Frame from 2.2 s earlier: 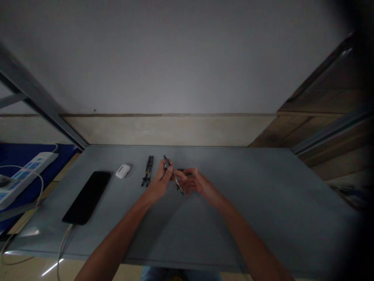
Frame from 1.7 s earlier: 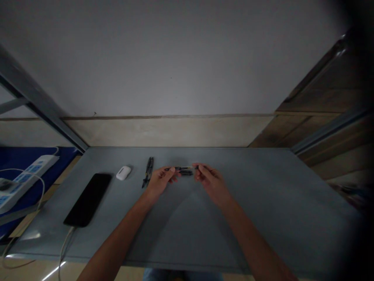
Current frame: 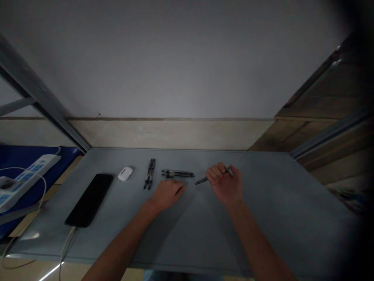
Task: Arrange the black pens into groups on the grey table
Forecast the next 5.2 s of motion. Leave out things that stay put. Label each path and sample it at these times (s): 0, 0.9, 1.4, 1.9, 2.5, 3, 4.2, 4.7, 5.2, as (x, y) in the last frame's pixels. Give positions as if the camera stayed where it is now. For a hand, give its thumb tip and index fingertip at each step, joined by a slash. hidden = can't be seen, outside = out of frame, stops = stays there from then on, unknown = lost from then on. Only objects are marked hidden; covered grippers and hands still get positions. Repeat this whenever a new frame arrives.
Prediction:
right hand: (232, 162)/(226, 174) (238, 166)/(232, 177) (237, 167)/(230, 175) (237, 167)/(230, 175) (239, 167)/(230, 176) (235, 167)/(229, 176) stops

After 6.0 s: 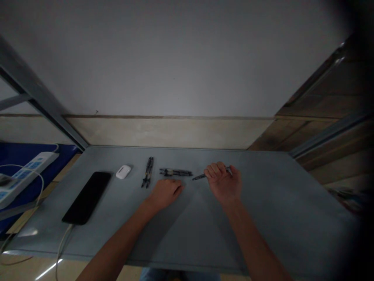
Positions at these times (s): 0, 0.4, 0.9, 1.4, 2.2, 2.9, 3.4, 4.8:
black gel pen: (212, 173) (212, 173) (211, 173) (212, 173) (214, 173) (211, 174) (190, 179) (138, 162)
left hand: (183, 187)/(179, 190) (183, 187)/(179, 189) (183, 187)/(179, 190) (183, 187)/(179, 189) (183, 187)/(179, 190) (184, 183)/(180, 187) (181, 178)/(180, 183) (142, 161)/(141, 162)
right hand: (232, 164)/(226, 174) (233, 164)/(227, 173) (232, 163)/(227, 174) (233, 164)/(228, 174) (235, 165)/(229, 175) (211, 170)/(206, 175) (186, 179)/(183, 178) (194, 169)/(190, 173)

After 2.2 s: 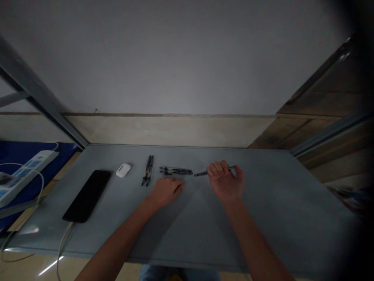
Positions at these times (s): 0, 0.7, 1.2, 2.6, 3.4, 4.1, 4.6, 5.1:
black gel pen: (214, 171) (212, 173) (190, 178) (138, 161) (141, 168) stops
left hand: (183, 185)/(179, 188) (184, 182)/(180, 185) (181, 176)/(180, 182) (142, 160)/(141, 161) (144, 165)/(140, 167) (146, 158)/(144, 161) (175, 179)/(174, 176) (176, 176)/(176, 174)
right hand: (236, 163)/(230, 174) (211, 169)/(206, 174) (186, 177)/(183, 177) (195, 167)/(190, 172) (194, 169)/(189, 174) (189, 175)/(185, 174) (187, 178)/(185, 175) (187, 177)/(183, 176)

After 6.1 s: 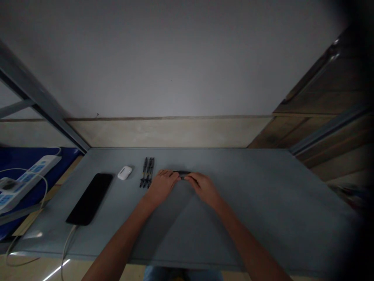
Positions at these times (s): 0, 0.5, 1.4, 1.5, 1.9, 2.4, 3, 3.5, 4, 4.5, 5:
black gel pen: (182, 178) (181, 177) (181, 177) (181, 177) (166, 177) (165, 172) (171, 175) (173, 178) (163, 173) stops
left hand: (179, 179)/(177, 179) (179, 179)/(178, 179) (180, 181)/(181, 179) (179, 179)/(179, 178) (173, 173)/(171, 176) (171, 167)/(170, 177) (177, 173)/(171, 180) (179, 175)/(172, 181) (171, 168)/(166, 178) stops
right hand: (186, 178)/(184, 180) (185, 179)/(183, 179) (185, 179)/(181, 178) (187, 178)/(183, 176) (196, 170)/(192, 167) (198, 171)/(195, 168) (198, 166)/(195, 172) (190, 173)/(191, 181) (194, 169)/(193, 179) (193, 170)/(192, 178) (192, 172)/(190, 174)

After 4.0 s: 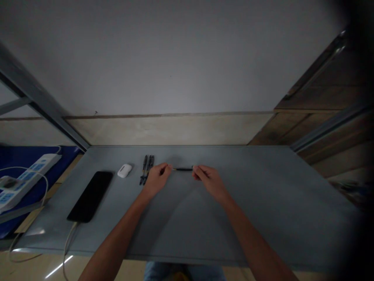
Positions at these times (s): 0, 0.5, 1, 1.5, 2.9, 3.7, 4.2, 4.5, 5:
black gel pen: (163, 171) (162, 172) (162, 172) (162, 172) (163, 172) (163, 172) (164, 172) (165, 171) (174, 176)
left hand: (171, 166)/(166, 175) (171, 165)/(167, 175) (170, 164)/(167, 175) (170, 164)/(167, 175) (171, 166)/(169, 175) (171, 166)/(170, 175) (172, 166)/(170, 175) (173, 165)/(173, 173) (180, 174)/(180, 178)
right hand: (194, 166)/(193, 177) (193, 168)/(192, 175) (192, 169)/(190, 172) (193, 168)/(192, 174) (192, 168)/(190, 171) (194, 167)/(191, 175) (194, 167)/(191, 174) (195, 165)/(192, 172) (199, 162)/(198, 170)

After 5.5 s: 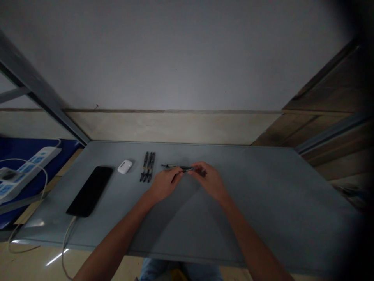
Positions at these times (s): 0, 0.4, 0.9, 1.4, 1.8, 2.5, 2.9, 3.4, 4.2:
black gel pen: (177, 175) (177, 174) (178, 174) (178, 174) (184, 177) (185, 177) (185, 180) (186, 178) (186, 175)
black pen grip section: (200, 171) (205, 167) (206, 164) (203, 166) (195, 176) hidden hidden hidden hidden
left hand: (182, 174)/(185, 174) (182, 173)/(183, 173) (182, 174)/(184, 174) (181, 174)/(183, 174) (186, 180)/(184, 175) (185, 179)/(184, 177) (186, 181)/(185, 176) (188, 185)/(185, 177) (186, 177)/(183, 180)
right hand: (191, 171)/(191, 168) (200, 167)/(202, 168) (203, 165)/(200, 163) (200, 167)/(198, 165) (187, 176)/(184, 176) (187, 174)/(190, 183) (188, 174)/(196, 189) (187, 174)/(188, 180) (187, 173)/(190, 181)

